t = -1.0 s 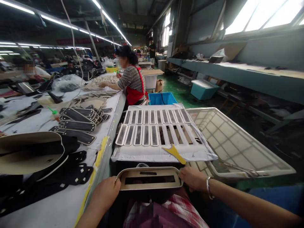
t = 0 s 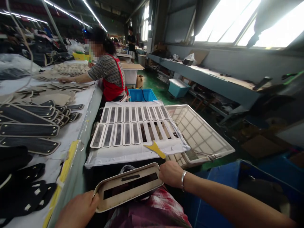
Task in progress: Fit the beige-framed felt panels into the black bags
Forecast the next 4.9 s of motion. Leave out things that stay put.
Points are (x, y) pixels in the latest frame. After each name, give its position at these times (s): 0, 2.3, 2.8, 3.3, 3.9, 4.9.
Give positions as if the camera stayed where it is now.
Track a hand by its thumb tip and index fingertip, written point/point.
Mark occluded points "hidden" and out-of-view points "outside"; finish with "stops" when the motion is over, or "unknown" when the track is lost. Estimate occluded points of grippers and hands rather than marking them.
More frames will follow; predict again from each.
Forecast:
black bag with beige lining: (128, 187) hidden hidden (130, 215) stops
beige-framed felt panel: (136, 133) hidden (141, 125) (125, 130) (117, 173) (135, 170)

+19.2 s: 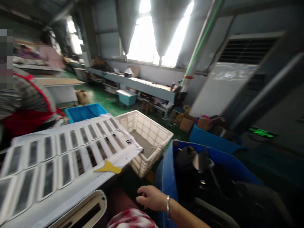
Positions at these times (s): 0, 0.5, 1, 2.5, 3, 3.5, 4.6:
beige-framed felt panel: hidden outside outside (1, 184) (12, 140) (18, 157) outside
right hand: (139, 201)/(137, 196) (101, 180)/(101, 180) (96, 189)/(86, 182) (88, 181)/(84, 182) (80, 173)/(81, 157) (22, 173)/(3, 170) (40, 217)/(30, 183)

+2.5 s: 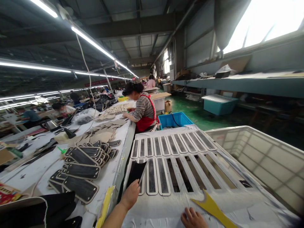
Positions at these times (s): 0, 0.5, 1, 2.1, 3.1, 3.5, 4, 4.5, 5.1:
beige-framed felt panel: (138, 174) (155, 153) (202, 225) hidden outside outside outside outside outside
left hand: (141, 189)/(143, 184) (152, 191)/(152, 197) outside unknown
right hand: (186, 219)/(182, 216) (188, 211)/(186, 185) outside outside outside outside outside outside outside

